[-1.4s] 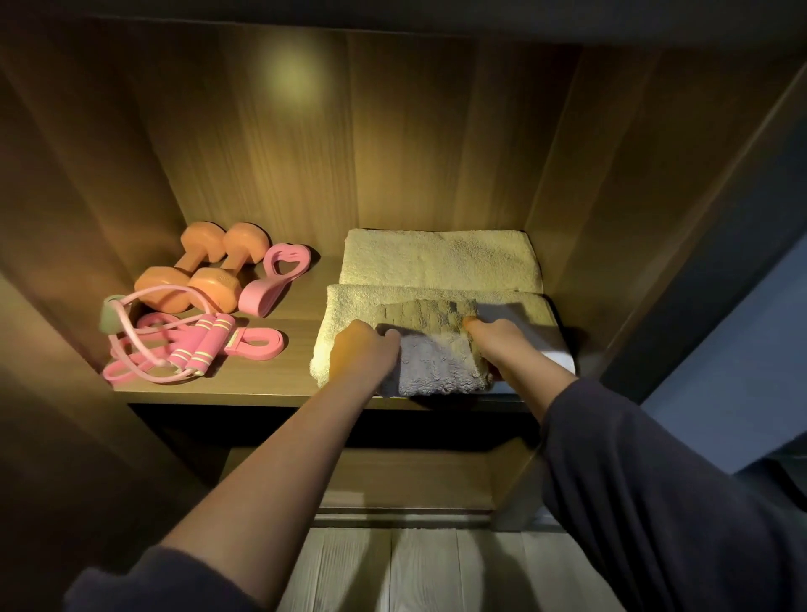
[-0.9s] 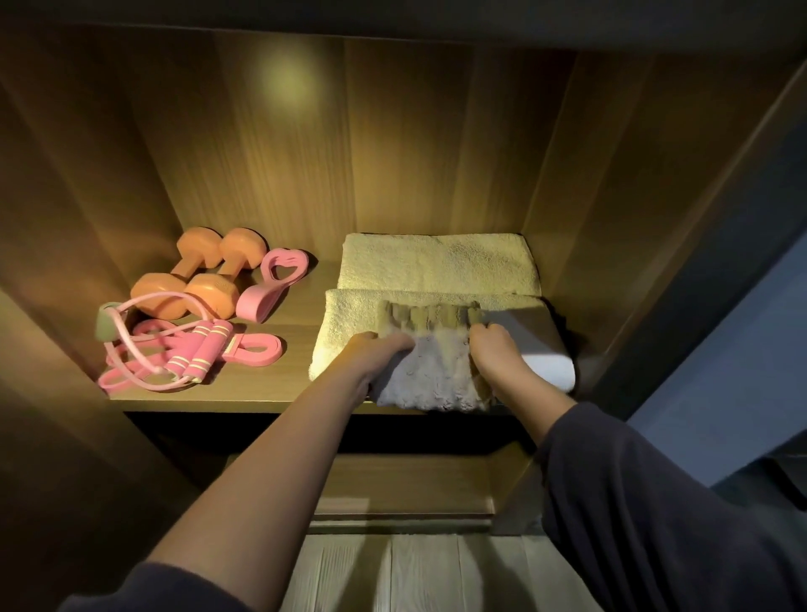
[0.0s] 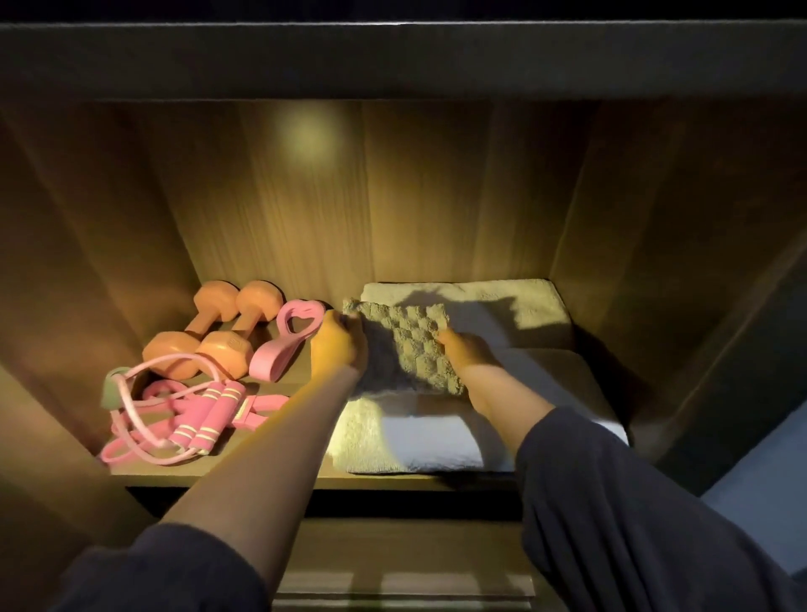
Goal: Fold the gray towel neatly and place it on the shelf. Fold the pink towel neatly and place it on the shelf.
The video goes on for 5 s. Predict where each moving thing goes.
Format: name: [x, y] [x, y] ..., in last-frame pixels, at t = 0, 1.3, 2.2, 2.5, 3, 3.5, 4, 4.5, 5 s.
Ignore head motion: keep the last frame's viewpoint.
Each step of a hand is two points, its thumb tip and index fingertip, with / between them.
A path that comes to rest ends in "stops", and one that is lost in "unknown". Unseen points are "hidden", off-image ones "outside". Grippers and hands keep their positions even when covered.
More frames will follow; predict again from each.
small gray textured towel: [402, 347] [411, 310] stops
left hand: [352, 312]/[352, 327] [397, 318]/[385, 292] outside outside outside outside [293, 575]/outside [343, 433]/[330, 509] outside
right hand: [443, 330]/[435, 345] [434, 315]/[436, 293] outside outside outside outside outside [731, 606]/outside outside

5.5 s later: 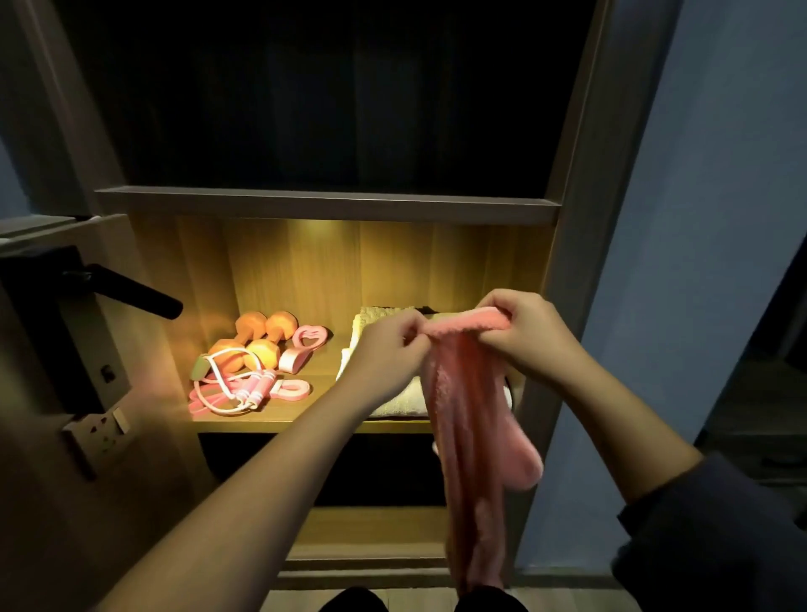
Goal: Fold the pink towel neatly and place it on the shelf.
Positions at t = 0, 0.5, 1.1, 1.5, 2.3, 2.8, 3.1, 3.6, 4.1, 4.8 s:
pink towel: [474, 435] [434, 444] [389, 451] [397, 444] outside outside outside outside outside outside
left hand: [426, 336]/[433, 344] [443, 305]/[439, 313] [282, 269]/[289, 272] [275, 263]/[285, 271] [94, 172]/[116, 198] [257, 412]/[271, 432] [300, 544]/[307, 555] [323, 595]/[321, 606] [326, 576]/[331, 588] outside
right hand: [480, 332]/[471, 324] [446, 326]/[448, 323] [500, 345]/[513, 346] [531, 305]/[522, 311] [746, 193]/[751, 223] [627, 447]/[617, 462] [551, 544]/[541, 554] [480, 567]/[482, 585] [481, 552]/[477, 562] outside

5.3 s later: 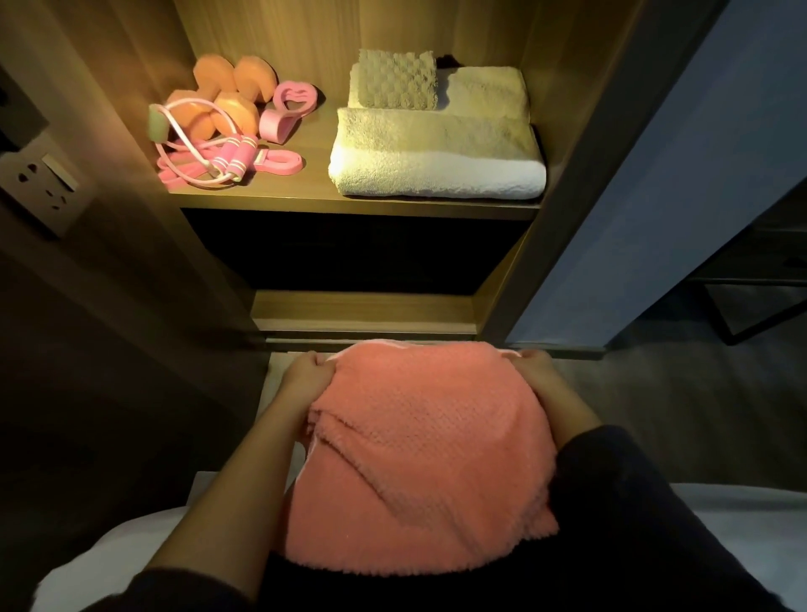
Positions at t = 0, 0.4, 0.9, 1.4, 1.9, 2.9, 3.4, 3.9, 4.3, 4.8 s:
pink towel: [422, 457] [421, 457] [424, 432] [423, 371] [433, 165] [431, 176] [440, 277] [434, 378] [426, 460] [420, 417]
left hand: [330, 360]/[331, 370] [334, 362]/[336, 378] [303, 303]/[296, 307] [283, 193]/[294, 200] outside outside [255, 209]/[260, 224] [246, 300]/[261, 324] [273, 390]/[283, 409] [298, 363]/[304, 374]
right hand: [495, 357]/[497, 364] [483, 340]/[482, 350] [530, 319]/[537, 311] [583, 230]/[569, 236] [622, 114]/[621, 110] outside/[651, 36] [632, 246]/[600, 247] [636, 337]/[590, 343] [563, 405]/[559, 408] [523, 344]/[519, 348]

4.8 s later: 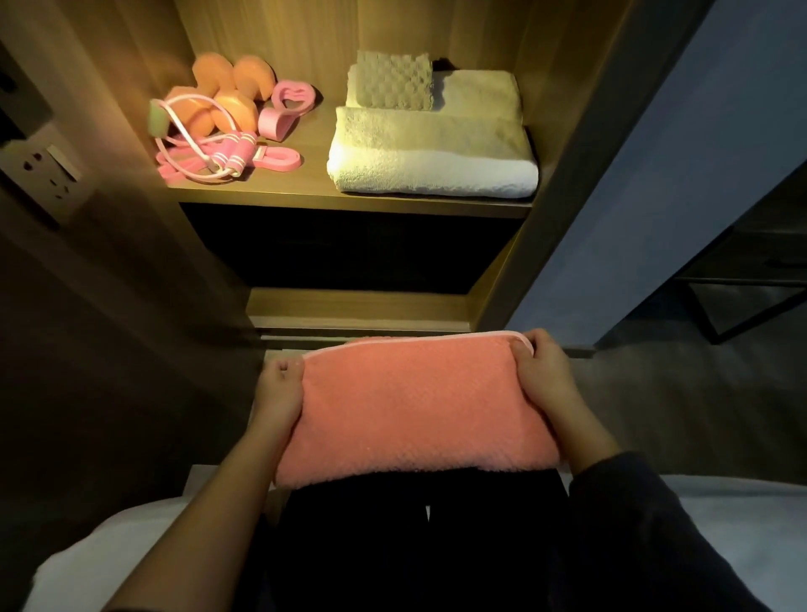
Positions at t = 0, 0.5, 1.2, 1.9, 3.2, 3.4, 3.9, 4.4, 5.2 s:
pink towel: [416, 406] [414, 399] [418, 403] [421, 401] [444, 311] [447, 336] [428, 393] [427, 383] [427, 394]
left hand: [297, 353]/[302, 365] [287, 335]/[291, 343] [323, 358]/[321, 375] [316, 341]/[319, 366] [289, 220]/[301, 244] [295, 242]/[313, 267] [310, 336]/[319, 360] [290, 348]/[293, 360] [313, 358]/[320, 390]
right hand: [516, 335]/[512, 339] [524, 331]/[523, 338] [511, 349]/[509, 357] [525, 340]/[518, 339] [603, 241]/[586, 253] [593, 260]/[574, 281] [543, 340]/[529, 360] [562, 355]/[551, 368] [541, 359]/[527, 384]

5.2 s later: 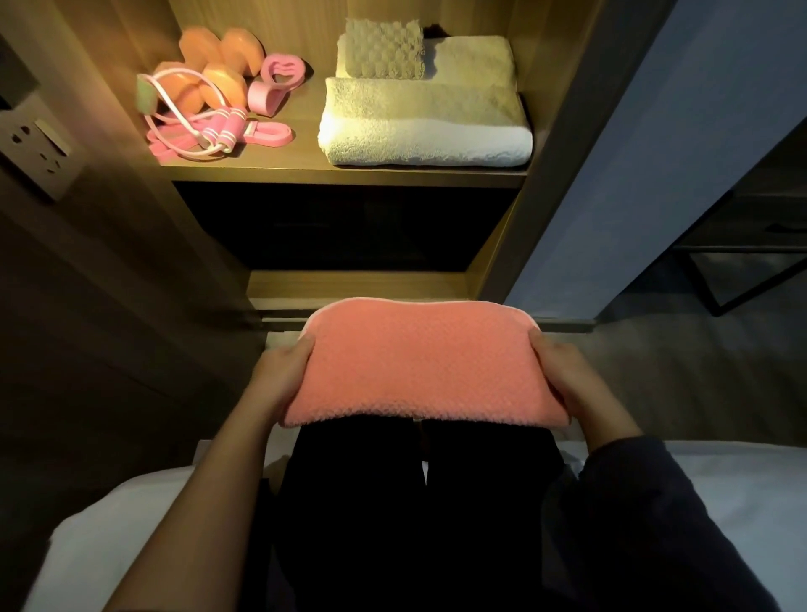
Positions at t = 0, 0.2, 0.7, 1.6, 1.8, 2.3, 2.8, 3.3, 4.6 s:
pink towel: [422, 361] [424, 354] [423, 361] [425, 285] [447, 278] [439, 278] [432, 292] [422, 274] [447, 292]
left hand: [309, 328]/[317, 359] [292, 320]/[299, 346] [310, 339]/[321, 361] [391, 226]/[395, 206] [441, 248]/[445, 216] [438, 273]/[435, 233] [419, 258]/[436, 230] [398, 257]/[398, 226] [375, 244]/[367, 260]
right hand: [534, 323]/[521, 349] [548, 322]/[542, 340] [528, 314]/[525, 332] [491, 251]/[484, 248] [463, 241]/[454, 236] [465, 232]/[442, 230] [449, 266]/[454, 237] [478, 270]/[501, 183] [482, 215]/[461, 220]

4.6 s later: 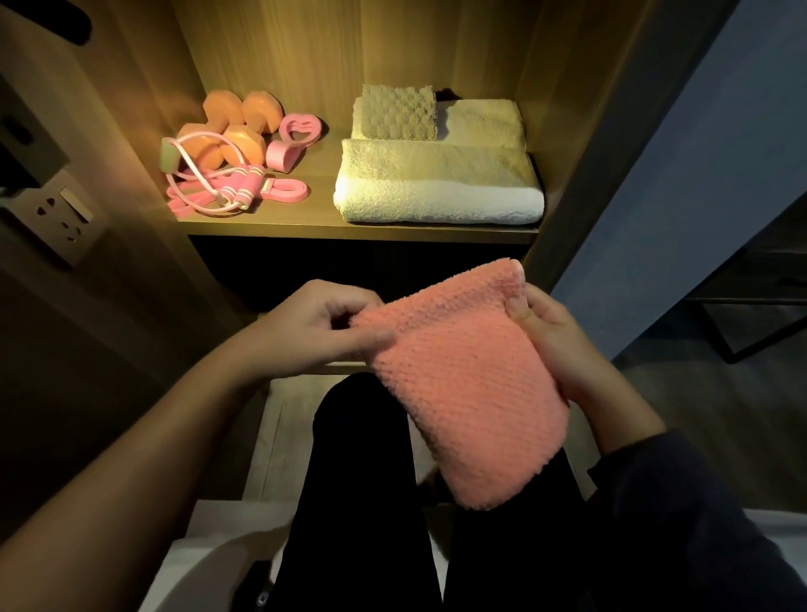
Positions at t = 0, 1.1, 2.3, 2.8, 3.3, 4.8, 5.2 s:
pink towel: [469, 376] [437, 355] [419, 375] [422, 380] [426, 384] [393, 372] [376, 394]
left hand: [398, 335]/[388, 345] [398, 386]/[374, 336] [391, 474]/[399, 411] [399, 470]/[404, 404] [369, 467]/[381, 419] [422, 428]/[408, 390] [416, 470]/[407, 425]
right hand: [504, 292]/[480, 293] [487, 338]/[477, 348] [474, 339]/[469, 348] [475, 343]/[470, 352] [479, 345]/[473, 353] [447, 331]/[444, 341] [428, 357]/[426, 361]

